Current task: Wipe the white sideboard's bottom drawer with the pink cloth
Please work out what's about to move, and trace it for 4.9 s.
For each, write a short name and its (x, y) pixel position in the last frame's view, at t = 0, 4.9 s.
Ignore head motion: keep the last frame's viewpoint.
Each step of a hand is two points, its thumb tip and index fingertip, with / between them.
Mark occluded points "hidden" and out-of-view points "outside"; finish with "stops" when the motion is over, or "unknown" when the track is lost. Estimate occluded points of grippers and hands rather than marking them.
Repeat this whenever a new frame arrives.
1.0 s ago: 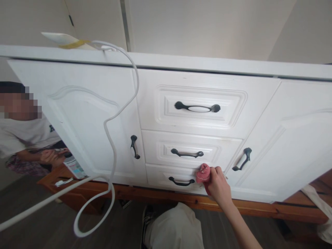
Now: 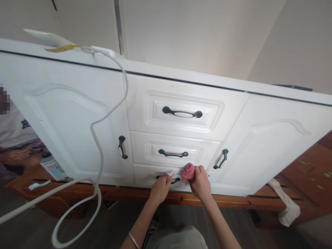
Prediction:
pink cloth: (188, 172) (150, 167)
right hand: (194, 178)/(192, 173) (157, 174)/(153, 172)

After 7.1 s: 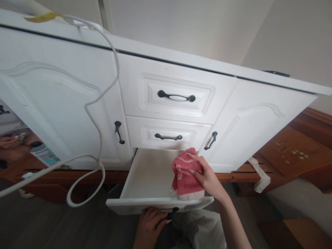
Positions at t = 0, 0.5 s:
pink cloth: (187, 174) (201, 175)
white drawer with black handle: (160, 197) (160, 167)
left hand: (167, 219)/(167, 215) (167, 172)/(168, 173)
right hand: (191, 169)/(189, 155) (211, 173)/(209, 170)

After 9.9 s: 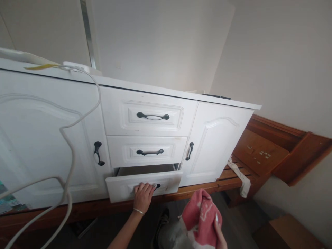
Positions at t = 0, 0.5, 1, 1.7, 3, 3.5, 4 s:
pink cloth: (202, 218) (177, 230) (176, 230) (175, 231) hidden (156, 231) (155, 231)
white drawer with black handle: (145, 185) (147, 176) stops
left hand: (154, 187)/(153, 190) (154, 178)/(153, 180) (154, 178)/(153, 179) (154, 179)/(154, 180) (156, 180)/(155, 180) (158, 183)/(155, 180) (155, 189)/(155, 181)
right hand: (213, 217)/(205, 216) (189, 228)/(186, 225) unknown

